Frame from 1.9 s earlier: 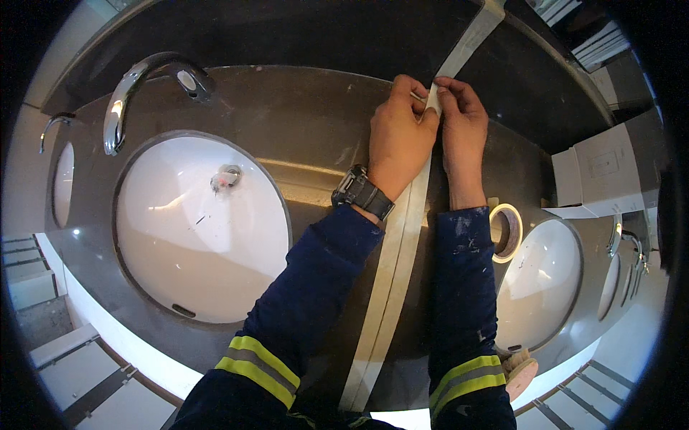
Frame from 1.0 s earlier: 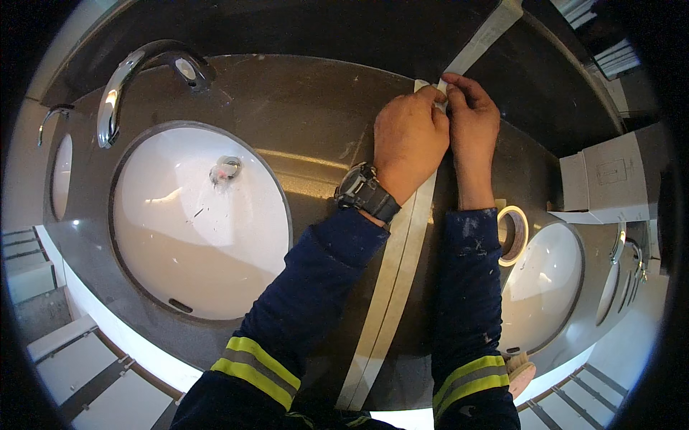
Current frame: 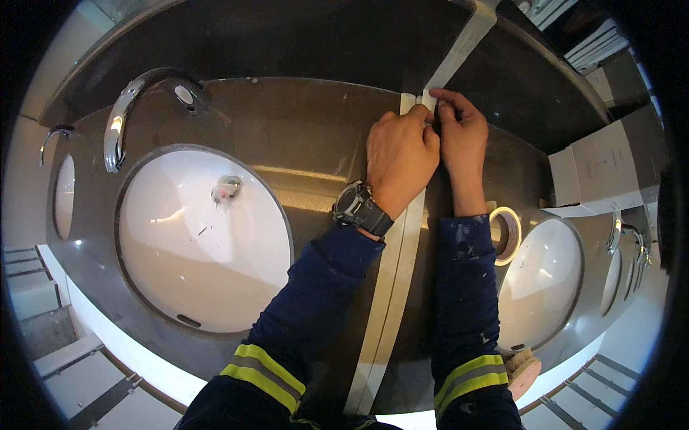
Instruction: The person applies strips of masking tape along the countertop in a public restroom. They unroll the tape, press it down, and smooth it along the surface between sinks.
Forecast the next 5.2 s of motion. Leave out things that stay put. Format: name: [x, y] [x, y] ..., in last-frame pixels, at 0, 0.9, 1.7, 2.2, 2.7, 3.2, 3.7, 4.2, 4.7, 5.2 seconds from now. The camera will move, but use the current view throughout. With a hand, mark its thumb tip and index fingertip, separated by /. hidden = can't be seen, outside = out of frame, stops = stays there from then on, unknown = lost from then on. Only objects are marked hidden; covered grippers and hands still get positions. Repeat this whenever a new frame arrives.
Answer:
short strip of masking tape: [460, 52] [459, 56] [447, 57] [449, 56] [445, 52] [444, 53] [445, 52] [449, 56] [453, 59] [456, 57]
left hand: [427, 128]/[426, 119] [409, 121]/[409, 102] [418, 121]/[416, 111] [418, 125]/[416, 114] [417, 125]/[414, 116] [415, 125]/[413, 114] [413, 122]/[414, 114] [389, 106]/[402, 99] [393, 101]/[404, 94] [393, 100]/[403, 93]
right hand: [444, 102]/[434, 94] [443, 109]/[432, 96] [439, 109]/[427, 97] [436, 111]/[426, 99] [432, 113]/[423, 101] [429, 113]/[422, 100] [426, 116]/[421, 100] [434, 117]/[422, 101] [437, 129]/[425, 111] [435, 136]/[429, 112]

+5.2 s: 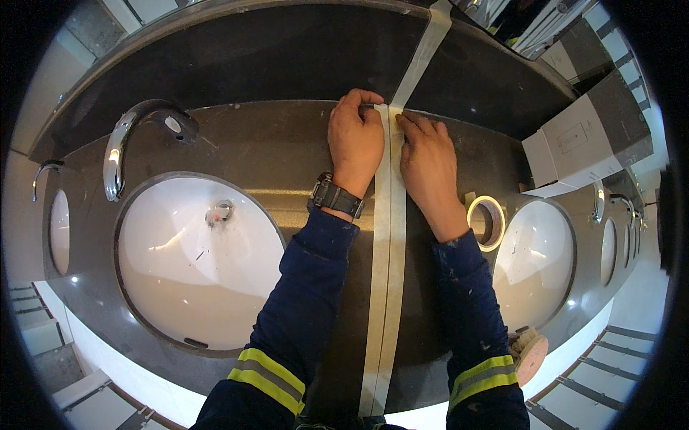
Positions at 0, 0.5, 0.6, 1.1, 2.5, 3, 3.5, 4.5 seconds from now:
roll of masking tape: [486, 223] [486, 223] [486, 223] [486, 223] [486, 223] [486, 223] [486, 223] [488, 253]
left hand: [365, 111]/[374, 103] [369, 111]/[375, 103] [370, 111]/[376, 102] [370, 109]/[374, 101] [371, 106]/[370, 98] [366, 102]/[362, 93] [368, 103]/[364, 94] [375, 236]/[377, 218]
right hand: [407, 140]/[400, 118] [415, 104]/[400, 100] [411, 97]/[395, 94] [435, 75]/[415, 68] [420, 65]/[435, 6] [428, 47]/[437, 9] [444, 37]/[435, 10] [467, 249]/[479, 233]

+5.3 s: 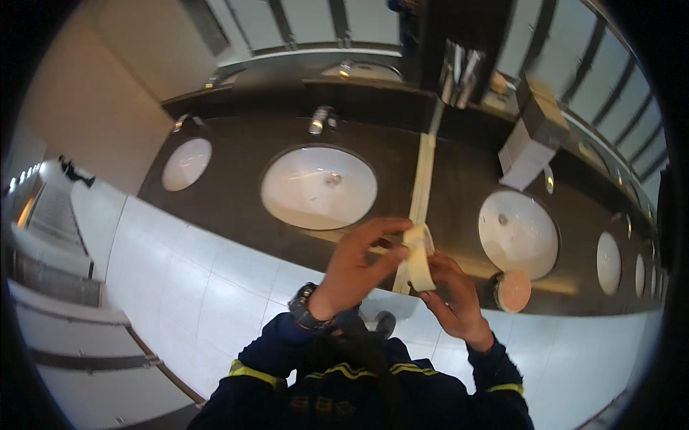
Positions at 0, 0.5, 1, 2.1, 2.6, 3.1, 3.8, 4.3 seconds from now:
roll of masking tape: [420, 258] [352, 356] [212, 327] [415, 335] [452, 309] [403, 238] [411, 154] [411, 154]
left hand: [403, 253]/[410, 226] [346, 329]/[349, 314] [201, 294]/[212, 272] [198, 131]/[209, 125] [351, 124]/[356, 123] [411, 113]/[409, 109] [413, 121]/[412, 118] [408, 122]/[407, 120]
right hand: [422, 296]/[425, 278] [382, 357]/[384, 342] [273, 347]/[274, 331] [397, 343]/[423, 309] [442, 307]/[450, 290] [406, 228]/[414, 223] [424, 150]/[435, 135] [421, 120]/[426, 113]

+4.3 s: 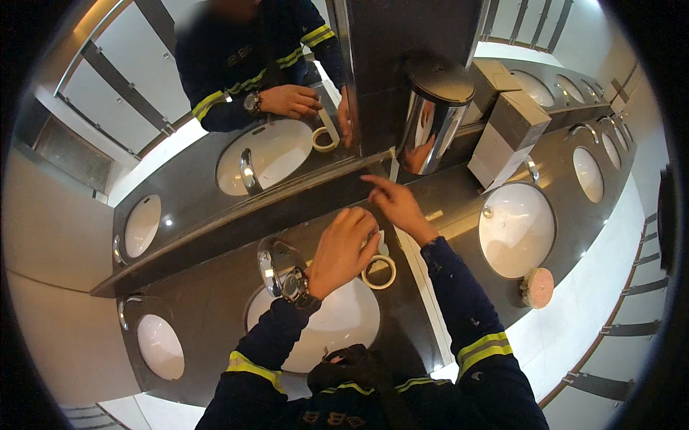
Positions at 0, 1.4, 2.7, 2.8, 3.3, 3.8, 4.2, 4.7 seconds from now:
left hand: [376, 236]/[372, 231] [377, 154]/[371, 153] [375, 155]/[371, 148] [377, 154]/[375, 146] [378, 153]/[374, 149] stops
right hand: [370, 196]/[368, 178] [385, 169]/[409, 148] [382, 161]/[382, 166] [384, 161]/[384, 167] [384, 159]/[382, 167] [385, 156]/[389, 155] [387, 162]/[385, 161] [387, 159]/[410, 153]

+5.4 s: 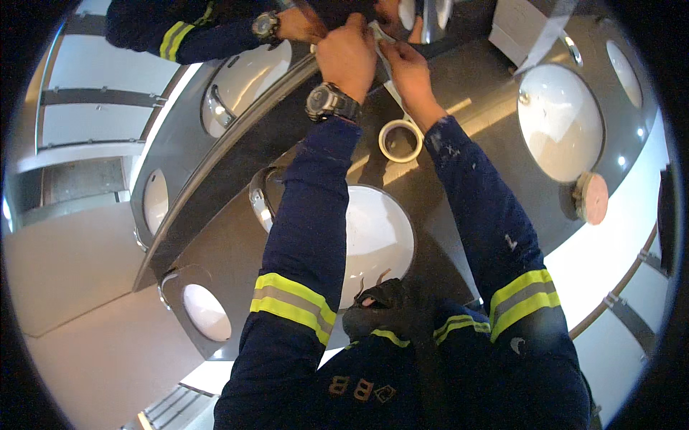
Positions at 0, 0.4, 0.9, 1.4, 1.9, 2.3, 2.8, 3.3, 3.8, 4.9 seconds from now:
roll of masking tape: [401, 141] [401, 141] [401, 141] [401, 141] [401, 141] [399, 141] [404, 152] [456, 171] [497, 226] [457, 155]
left hand: [370, 28]/[359, 28] [366, 24]/[359, 22] [369, 26]/[357, 24] [378, 64]/[376, 40] [380, 60]/[371, 29] [360, 78]/[369, 27] [352, 76]/[364, 27] [354, 76]/[361, 26] [354, 70]/[358, 25] [387, 76]/[387, 86]
right hand: [380, 44]/[378, 50] [378, 40]/[381, 49] [382, 38]/[381, 45] [386, 41]/[381, 44] [384, 39]/[383, 48] [402, 142]/[408, 125] [414, 169]/[415, 157] [442, 167]/[445, 154] [487, 220]/[488, 202] [414, 94]/[421, 90]

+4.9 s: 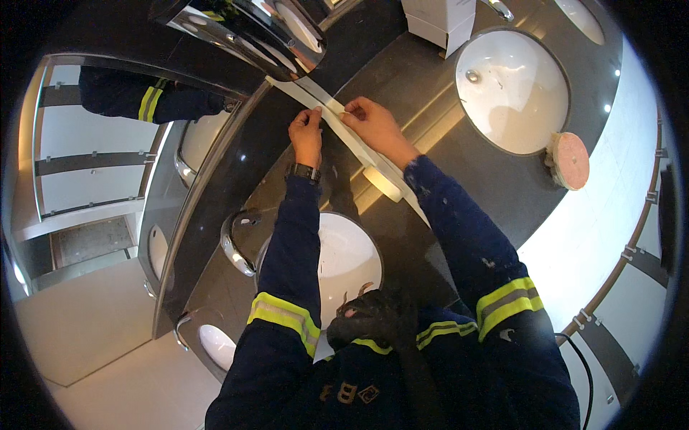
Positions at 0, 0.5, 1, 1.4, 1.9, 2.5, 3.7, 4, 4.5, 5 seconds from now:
left hand: [317, 105]/[321, 114] [315, 114]/[321, 121] [314, 129]/[308, 119] [316, 127]/[308, 110] [317, 132]/[309, 109] [317, 136]/[311, 113] [313, 129]/[309, 106] [313, 129]/[311, 107] [318, 130]/[319, 108] [319, 130]/[318, 106]
right hand: [340, 116]/[349, 109] [326, 118]/[323, 114] [326, 115]/[321, 110] stops

